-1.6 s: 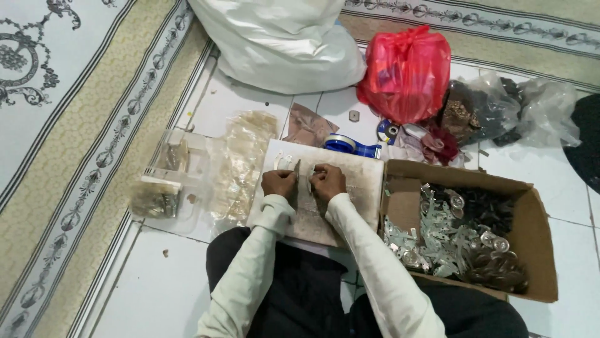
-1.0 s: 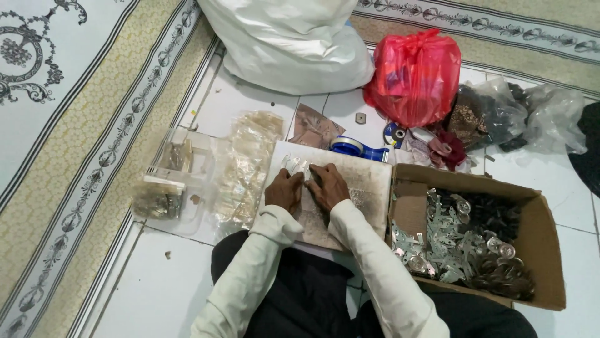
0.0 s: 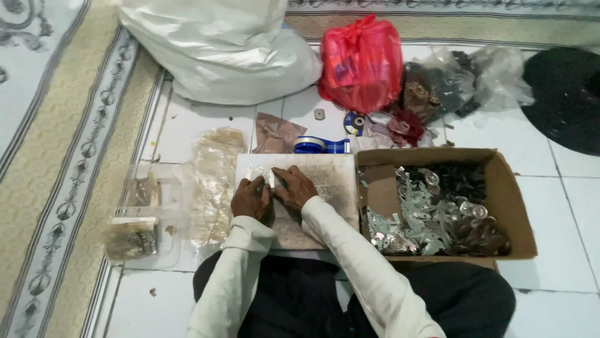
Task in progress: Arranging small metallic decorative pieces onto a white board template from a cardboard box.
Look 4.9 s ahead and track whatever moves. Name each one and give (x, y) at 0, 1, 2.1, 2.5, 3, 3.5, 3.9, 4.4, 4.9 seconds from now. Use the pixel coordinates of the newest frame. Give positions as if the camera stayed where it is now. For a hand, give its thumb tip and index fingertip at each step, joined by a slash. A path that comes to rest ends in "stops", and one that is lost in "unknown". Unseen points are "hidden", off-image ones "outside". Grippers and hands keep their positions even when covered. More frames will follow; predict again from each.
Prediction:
curved silver metal piece: hidden hidden (312, 186) (273, 175) stops
curved silver metal piece: hidden hidden (350, 203) (291, 180) (284, 182) (282, 182) (282, 176) stops
left hand: (266, 187)/(262, 181) (408, 220)/(404, 216) (309, 191)/(308, 183) (272, 179)/(272, 174) (273, 190)/(273, 181) (276, 190)/(273, 183) (342, 190)/(343, 183) (408, 219)/(404, 215) (410, 213)/(407, 210)
right hand: (274, 187)/(273, 170) (426, 207)/(437, 200) (349, 205)/(351, 199) (296, 194)/(294, 188) (287, 192)/(286, 175) (287, 191)/(281, 174) (363, 180)/(361, 172) (424, 222)/(417, 211) (418, 219)/(413, 210)

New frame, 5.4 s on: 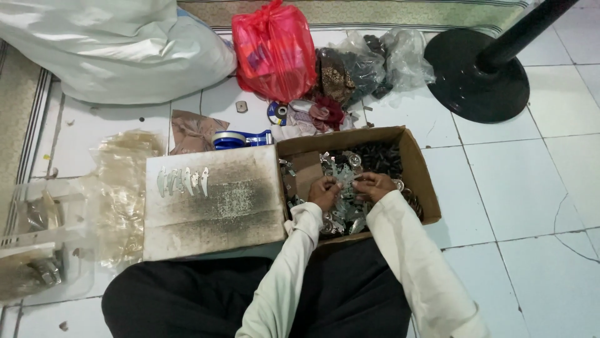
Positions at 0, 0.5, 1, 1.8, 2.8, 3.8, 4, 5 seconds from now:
curved silver metal piece: (337, 185) (339, 184) (341, 181) (343, 185) (210, 179) (204, 176) (202, 177) (212, 174)
curved silver metal piece: (353, 183) (354, 182) (350, 181) (351, 183) (223, 173) (214, 177) (215, 176) (221, 168)
left hand: (341, 185)/(338, 183) (341, 185)/(340, 188) (340, 182)/(340, 185) (344, 185)/(341, 184) (211, 185)/(207, 181) (202, 194)/(202, 192) (201, 188)/(201, 193) (217, 189)/(213, 190)
right hand: (352, 185)/(356, 180) (353, 184)/(357, 178) (353, 181)/(357, 179) (350, 182)/(354, 181) (223, 180)/(227, 173) (216, 189)/(214, 177) (215, 188)/(214, 176) (233, 183)/(234, 173)

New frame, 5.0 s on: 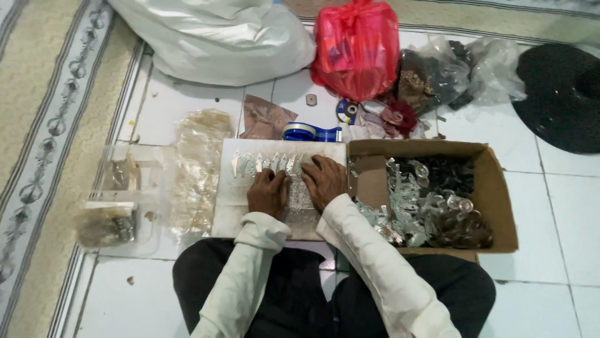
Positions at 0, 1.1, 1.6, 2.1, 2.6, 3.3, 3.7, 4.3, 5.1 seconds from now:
curved silver metal piece: hidden hidden (398, 193) (398, 186) (405, 194) (405, 191) (404, 192) (405, 190) (348, 191)
curved silver metal piece: hidden hidden (415, 193) (423, 187) (416, 192) (416, 187) (416, 187) (416, 189) (360, 191)
left hand: (287, 178)/(283, 178) (403, 207)/(402, 203) (400, 194)/(399, 192) (401, 185)/(398, 182) (410, 194)/(408, 187) (413, 191)/(408, 188) (410, 191)/(405, 191) (412, 188)/(400, 186) (354, 199)/(345, 188)
right hand: (302, 175)/(303, 166) (419, 199)/(409, 189) (411, 199)/(411, 195) (418, 190)/(416, 189) (417, 187)/(417, 185) (411, 188)/(413, 184) (413, 189)/(413, 185) (409, 196)/(413, 185) (357, 193)/(360, 196)

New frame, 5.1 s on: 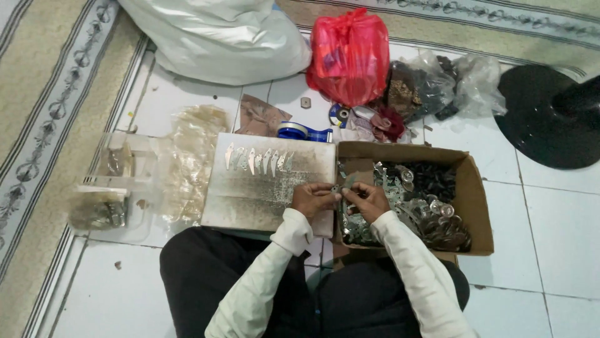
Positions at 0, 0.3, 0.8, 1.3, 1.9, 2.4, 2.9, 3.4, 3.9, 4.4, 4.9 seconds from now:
curved silver metal piece: (335, 191) (308, 180) (301, 161) (305, 160) stops
curved silver metal piece: (345, 189) (323, 175) (311, 151) stops
left hand: (339, 198)/(332, 188) (306, 177)/(306, 172) (298, 161)/(298, 157) (303, 166)/(298, 162) (305, 170)/(305, 168) (359, 208)/(366, 200) (372, 198)/(376, 196) (376, 193)/(376, 194) (376, 200)/(379, 196) (380, 201)/(379, 201) (380, 206)/(384, 198)
right hand: (343, 192)/(346, 195) (320, 172)/(324, 176) (313, 161)/(312, 156) (321, 160)/(321, 154) (331, 160)/(331, 155) (423, 187)/(421, 183) (404, 203)/(401, 199) (393, 203)/(395, 198) (409, 203)/(412, 200) (403, 207)/(405, 201) (394, 213)/(400, 206)

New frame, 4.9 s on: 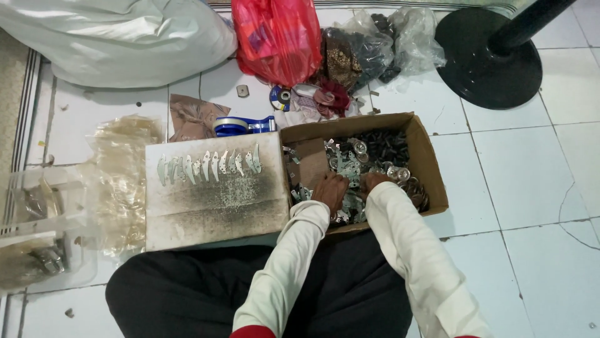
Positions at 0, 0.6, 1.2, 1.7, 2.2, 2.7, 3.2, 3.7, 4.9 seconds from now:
curved silver metal piece: hidden (347, 174) (336, 170) (305, 191) (172, 200) (161, 201) (166, 200) (168, 195) (168, 195)
curved silver metal piece: hidden (359, 174) (358, 167) (361, 165) (235, 189) (177, 198) stops
left hand: (342, 195)/(344, 185) (347, 179)/(349, 174) (339, 171)/(334, 165) (309, 191)/(305, 186) (176, 204)/(177, 199) (165, 207)/(165, 204) (168, 205)/(164, 203) (169, 202)/(163, 199) (344, 196)/(344, 191)
right hand: (359, 196)/(365, 186) (359, 179)/(361, 172) (358, 171)/(363, 166) (361, 169)/(369, 169) (235, 198)/(241, 186) (183, 200)/(184, 191) (182, 202)/(191, 185) (202, 198)/(200, 183) (366, 188)/(369, 179)

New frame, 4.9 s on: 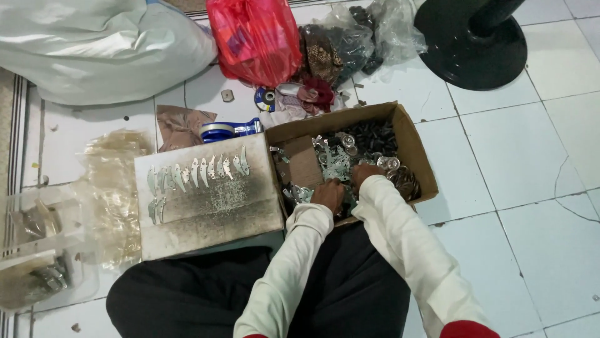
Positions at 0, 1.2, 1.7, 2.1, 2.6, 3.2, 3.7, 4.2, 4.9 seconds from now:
curved silver metal piece: hidden (338, 178) (339, 173) (292, 183) (193, 212) (178, 208) (184, 210) (179, 207) (171, 203)
curved silver metal piece: hidden (354, 175) (350, 169) (305, 180) (213, 205) (194, 205) (193, 202) (192, 207) (184, 200)
left hand: (336, 198)/(336, 193) (343, 179)/(338, 174) (342, 180)/(337, 174) (296, 186)/(292, 178) (193, 214)/(194, 210) (176, 210)/(173, 206) (194, 215)/(186, 212) (191, 217)/(190, 212) (325, 190)/(328, 182)
right hand: (359, 187)/(361, 178) (357, 185)/(359, 182) (348, 176)/(352, 172) (304, 183)/(310, 182) (216, 201)/(225, 199) (195, 204)/(201, 198) (199, 209)/(200, 197) (199, 212)/(201, 201) (368, 178)/(367, 173)

